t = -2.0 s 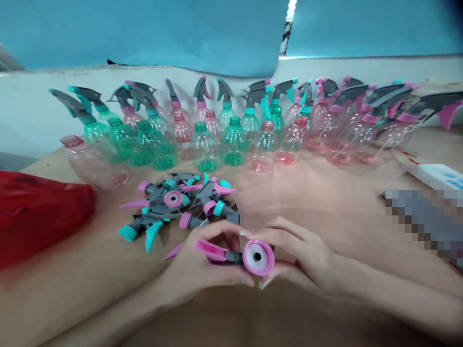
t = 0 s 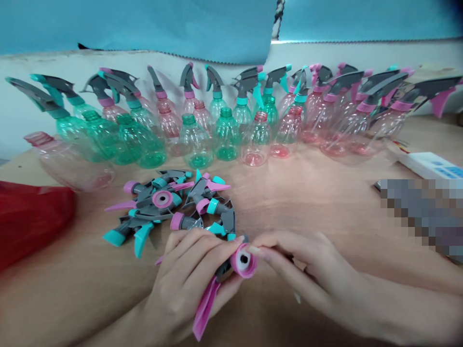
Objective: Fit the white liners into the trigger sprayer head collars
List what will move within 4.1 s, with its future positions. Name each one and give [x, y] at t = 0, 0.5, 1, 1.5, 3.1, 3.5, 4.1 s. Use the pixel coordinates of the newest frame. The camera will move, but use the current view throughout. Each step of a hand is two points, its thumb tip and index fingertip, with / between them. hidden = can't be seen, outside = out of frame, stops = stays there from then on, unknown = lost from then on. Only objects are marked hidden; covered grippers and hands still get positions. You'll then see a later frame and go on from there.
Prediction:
pink and grey sprayer head: [226, 272] [229, 274] [237, 283] [227, 268] [234, 281] stops
white ring liner: [245, 259] [245, 263] [252, 273] [262, 263] [253, 271] stops
left hand: [240, 262]/[244, 246] [244, 273]/[245, 254] [259, 281]/[254, 275] [249, 272]/[249, 251] [250, 274]/[248, 256] [249, 279]/[248, 257] [248, 278]/[249, 258]
right hand: [261, 257]/[240, 260] [252, 283]/[252, 272] [258, 272]/[258, 280] [268, 257]/[273, 265] [269, 269]/[262, 282] [265, 275]/[265, 290] [264, 280]/[255, 282]

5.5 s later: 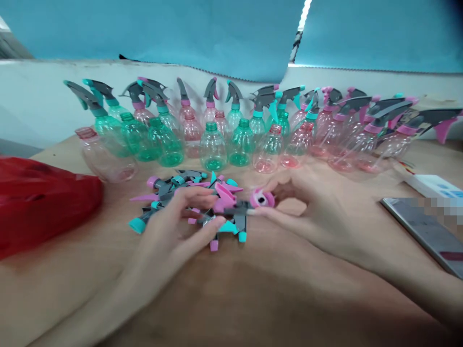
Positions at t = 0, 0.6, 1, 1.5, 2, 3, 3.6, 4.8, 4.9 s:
pink and grey sprayer head: [242, 203] [192, 178] stops
white ring liner: [260, 200] [201, 202] [201, 202] [201, 202] [201, 202] hidden hidden hidden hidden
teal and grey sprayer head: [238, 221] [238, 221] [236, 219] [247, 226] [264, 233] [266, 249] [256, 244] [261, 231] [260, 231]
white ring liner: hidden hidden hidden [233, 221] [253, 229] hidden hidden [274, 234] [273, 235]
left hand: [220, 222]/[214, 204] [155, 246]/[159, 230] [208, 267]/[217, 234] [197, 241]/[196, 217] [258, 245]/[255, 216] [282, 258]/[269, 213] [266, 244]/[265, 236] [268, 236]/[272, 229] [271, 238]/[273, 228]
right hand: [258, 214]/[263, 200] [212, 249]/[210, 196] [227, 249]/[218, 227] [245, 245]/[241, 241] [273, 229]/[273, 238] [278, 232]/[274, 240] [276, 245]/[276, 228] [282, 241]/[259, 199] [280, 241]/[258, 197]

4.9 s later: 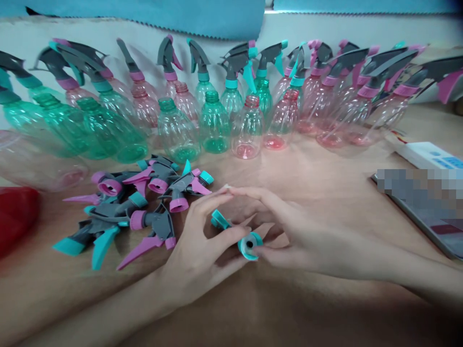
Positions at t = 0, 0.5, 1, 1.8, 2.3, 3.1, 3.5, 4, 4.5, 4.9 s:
teal and grey sprayer head: [238, 235] [239, 232] [241, 232] [241, 233] [235, 230] [233, 227] [232, 225] [233, 226] stops
white ring liner: [250, 245] [252, 241] [254, 241] [255, 237] [251, 232] [256, 221] [249, 227] stops
left hand: [249, 245]/[250, 234] [255, 250]/[250, 232] [253, 246]/[252, 235] [247, 239]/[251, 229] [246, 235]/[247, 225] [245, 235]/[244, 224] [246, 238]/[244, 221] [245, 238]/[244, 222] [247, 237]/[243, 225] [251, 243]/[244, 227]
right hand: [258, 251]/[226, 200] [254, 244]/[231, 200] [258, 247]/[234, 203] [262, 233]/[246, 220] [264, 232]/[263, 241] [263, 222]/[261, 233] [258, 224]/[252, 234] [264, 220]/[264, 222] [262, 234]/[251, 232] [261, 232]/[254, 238]

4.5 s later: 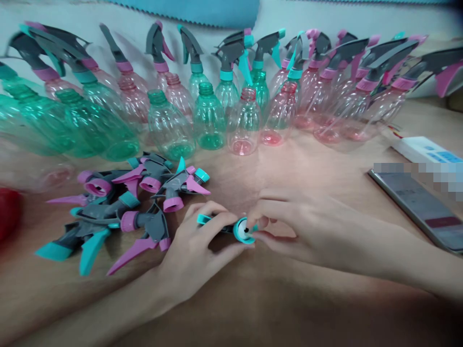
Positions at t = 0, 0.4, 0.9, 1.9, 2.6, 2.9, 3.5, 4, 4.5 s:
teal and grey sprayer head: [229, 227] [229, 228] [232, 232] [224, 224] [226, 226] [228, 228] [263, 245] [326, 177] [325, 175]
white ring liner: [245, 230] [245, 230] [247, 235] [242, 227] [243, 227] [244, 230] [275, 240] [338, 179] [323, 178]
teal and grey sprayer head: [190, 176] [190, 176] [190, 176] [190, 176] [190, 176] [190, 176] [190, 176] [191, 175] [200, 172]
left hand: [244, 237]/[240, 224] [249, 243]/[241, 226] [251, 246]/[245, 230] [241, 233]/[242, 218] [242, 234]/[242, 220] [244, 238]/[243, 221] [263, 280]/[252, 218] [199, 176]/[194, 166] [214, 180]/[207, 173]
right hand: [259, 234]/[248, 232] [258, 231]/[252, 237] [257, 230]/[258, 244] [253, 233]/[250, 235] [250, 229]/[255, 240] [254, 244]/[260, 245] [282, 254]/[264, 240] [329, 188]/[343, 179] [318, 186]/[317, 163]

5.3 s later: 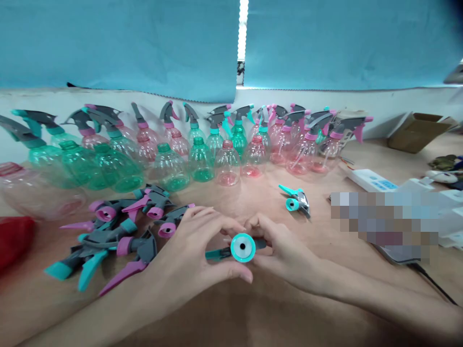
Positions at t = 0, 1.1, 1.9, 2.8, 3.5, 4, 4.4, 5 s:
teal and grey sprayer head: [239, 250] [210, 269] [210, 275] [203, 267] [207, 268] [208, 270] [206, 265] [206, 261]
white ring liner: [242, 247] [213, 256] [219, 263] [212, 251] [216, 250] [222, 241] [226, 235] [213, 247]
left hand: [253, 275]/[241, 242] [217, 277]/[217, 250] [223, 279]/[223, 263] [216, 259]/[211, 248] [215, 256]/[214, 251] [214, 255]/[217, 251] [222, 262]/[216, 245] [220, 266]/[215, 240]
right hand: [237, 263]/[244, 242] [232, 246]/[222, 249] [226, 261]/[226, 273] [211, 256]/[224, 255] [223, 265]/[224, 247] [233, 259]/[228, 270] [231, 241]/[242, 257] [216, 245]/[228, 256]

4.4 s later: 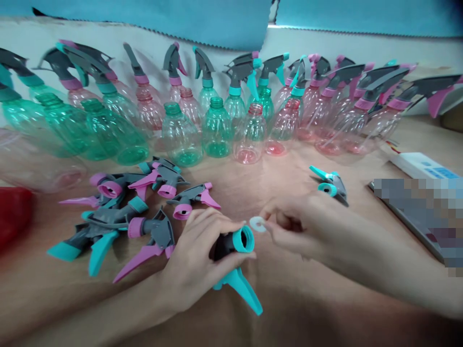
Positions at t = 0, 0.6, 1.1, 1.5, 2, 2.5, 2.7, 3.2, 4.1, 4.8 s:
white ring liner: [258, 224] [244, 237] [243, 237] [241, 235] [243, 238] [245, 241] [244, 238] [245, 240] stops
left hand: [253, 254]/[246, 235] [252, 259]/[246, 229] [252, 260]/[246, 230] [249, 254]/[243, 225] [250, 257]/[244, 228] [254, 263]/[247, 235] [253, 260]/[245, 233] [253, 263]/[246, 237] [252, 266]/[251, 239] [252, 264]/[243, 237]
right hand: [266, 232]/[280, 252] [249, 236]/[263, 249] [250, 238]/[253, 248] [248, 235]/[245, 237] [258, 246]/[257, 264] [251, 241]/[253, 246] [252, 239]/[254, 246] [254, 242]/[251, 245] [261, 250]/[252, 258] [250, 246]/[251, 258]

